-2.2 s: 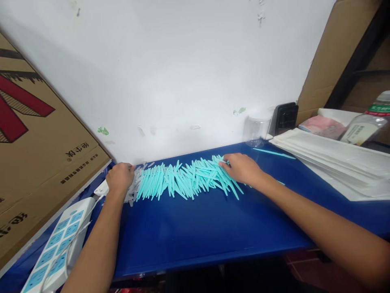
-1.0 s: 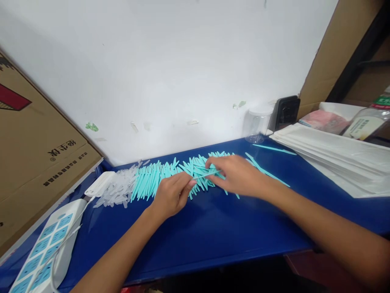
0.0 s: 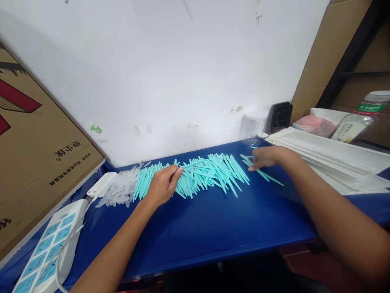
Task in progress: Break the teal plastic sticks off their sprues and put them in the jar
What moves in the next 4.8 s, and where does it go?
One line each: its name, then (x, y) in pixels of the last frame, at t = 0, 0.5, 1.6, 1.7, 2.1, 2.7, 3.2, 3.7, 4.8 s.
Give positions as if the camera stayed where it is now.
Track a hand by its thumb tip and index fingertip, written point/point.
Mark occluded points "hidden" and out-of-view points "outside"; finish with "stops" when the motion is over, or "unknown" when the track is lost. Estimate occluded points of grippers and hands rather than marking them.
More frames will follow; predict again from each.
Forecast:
teal plastic stick: (195, 164) (192, 157) (165, 144) (176, 149) (203, 159) (189, 154) (198, 166) hidden hidden
small bunch of teal sticks: (259, 170) (222, 159) (215, 156) (211, 158) (204, 169) (210, 158) (216, 151) (225, 154) hidden
left hand: (181, 171)/(175, 181) (178, 163)/(180, 176) (156, 155)/(157, 169) (167, 157)/(167, 171) (189, 168)/(187, 183) (177, 164)/(173, 179) (187, 172)/(179, 184) (152, 160)/(149, 168) (145, 163)/(141, 171)
right hand: (249, 169)/(257, 159) (225, 169)/(235, 172) (217, 163)/(228, 170) (215, 164)/(226, 173) (207, 179)/(209, 180) (210, 166)/(216, 173) (211, 160)/(214, 166) (236, 159)/(238, 159) (224, 156)/(234, 160)

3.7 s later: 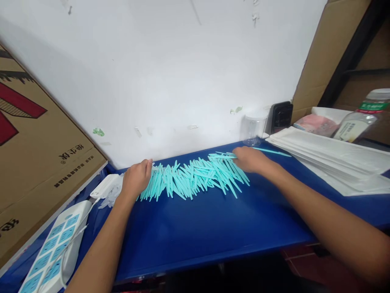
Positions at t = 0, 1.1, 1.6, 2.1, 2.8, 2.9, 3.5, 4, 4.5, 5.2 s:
teal plastic stick: hidden (231, 153) (229, 153) (227, 157) (203, 179) (200, 178) hidden hidden hidden hidden
teal plastic stick: (272, 151) (272, 151) (272, 151) (272, 151) (272, 151) (272, 151) (272, 151) (257, 149) (245, 157) (225, 140)
left hand: (152, 162)/(149, 170) (146, 165)/(141, 173) (131, 167)/(127, 175) (134, 171)/(124, 181) (196, 182)/(197, 186) (190, 178)/(190, 181) (127, 170)/(123, 176) (125, 172)/(118, 177) (165, 165)/(162, 169) (163, 164)/(162, 168)
right hand: (235, 160)/(237, 160) (223, 157)/(233, 161) (222, 154)/(224, 158) (218, 157)/(228, 165) (200, 184)/(213, 185) (202, 181)/(215, 184) (231, 149)/(233, 150) (256, 154)/(261, 149) (237, 147)/(243, 152) (226, 141)/(227, 141)

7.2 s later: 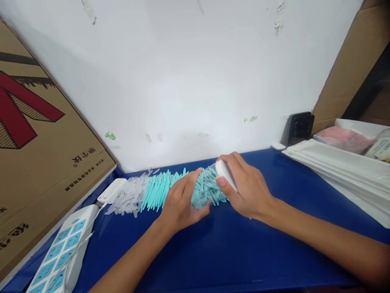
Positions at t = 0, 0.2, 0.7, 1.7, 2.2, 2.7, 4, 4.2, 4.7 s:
clear plastic jar: (207, 186) (205, 194) (190, 217) (210, 181) (250, 141) (245, 146) stops
white jar lid: (224, 174) (226, 177) (255, 180) (270, 156) stops
left hand: (207, 199)/(205, 170) (209, 219)/(207, 176) (168, 205)/(208, 220) (218, 212)/(200, 168) (194, 182)/(190, 169) (188, 178)/(187, 172) (133, 184)/(131, 183) (140, 182)/(135, 183) (152, 177)/(148, 178)
right hand: (218, 176)/(218, 165) (222, 185)/(215, 167) (263, 195)/(237, 155) (207, 202)/(206, 163) (242, 148)/(254, 135) (245, 147)/(256, 140) (245, 173)/(253, 177) (245, 171)/(252, 175) (245, 165)/(250, 169)

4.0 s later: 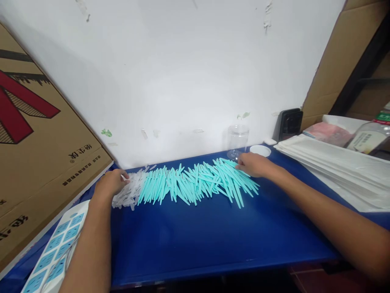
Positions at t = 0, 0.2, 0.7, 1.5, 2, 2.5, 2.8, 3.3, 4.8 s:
teal plastic stick: hidden hidden (231, 159) (208, 168) (208, 169) (209, 176) (209, 174) (257, 120) (238, 143)
small clear plastic cap: hidden hidden hidden (185, 174) (187, 174) (193, 179) (193, 177) (239, 120) hidden
left hand: (129, 180)/(127, 179) (136, 178)/(132, 179) (148, 173)/(144, 174) (185, 175)/(186, 174) (186, 176)/(187, 174) (192, 181)/(193, 182) (191, 180)/(192, 179) (188, 177)/(189, 181) (151, 174)/(153, 174)
right hand: (237, 167)/(244, 171) (237, 165)/(244, 170) (237, 160)/(242, 163) (215, 169)/(211, 170) (215, 169)/(212, 171) (212, 177)/(208, 180) (211, 175)/(208, 177) (260, 118)/(259, 120) (237, 165)/(241, 167)

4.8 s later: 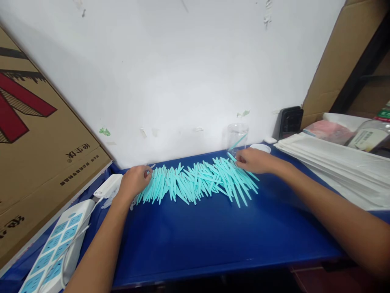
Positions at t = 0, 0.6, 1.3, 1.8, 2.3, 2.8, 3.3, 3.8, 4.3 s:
teal plastic stick: (236, 160) (231, 159) (217, 162) (212, 171) (211, 177) (208, 165) (259, 123) hidden hidden
small clear plastic cap: hidden hidden (186, 172) (190, 175) (196, 180) (190, 172) (244, 128) hidden hidden
left hand: (150, 174)/(152, 173) (145, 180)/(141, 181) (185, 174)/(185, 172) (187, 176)/(189, 175) (193, 180)/(193, 178) (186, 172)/(187, 171) (187, 174)/(189, 177) (181, 172)/(180, 174) (154, 172)/(148, 174)
right hand: (237, 164)/(241, 165) (229, 159)/(231, 160) (218, 164)/(212, 163) (215, 173)/(210, 174) (211, 179)/(205, 180) (215, 163)/(214, 162) (261, 117)/(261, 121) (255, 125)/(254, 126) (236, 171)/(241, 171)

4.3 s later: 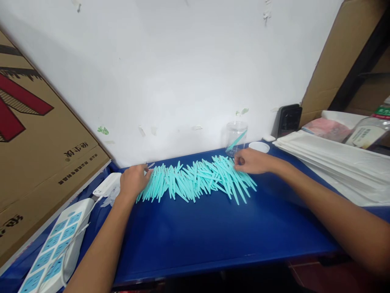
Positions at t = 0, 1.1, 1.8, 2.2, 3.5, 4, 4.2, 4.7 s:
teal plastic stick: hidden (233, 156) (213, 165) (212, 170) (232, 130) hidden hidden hidden
small clear plastic cap: hidden hidden (189, 175) (190, 174) (215, 130) hidden hidden hidden
right hand: (235, 169)/(240, 169) (234, 163)/(241, 164) (218, 167)/(213, 168) (217, 172)/(212, 173) (243, 130)/(242, 129) (256, 122)/(257, 117) (247, 131)/(248, 134) (236, 171)/(242, 171)

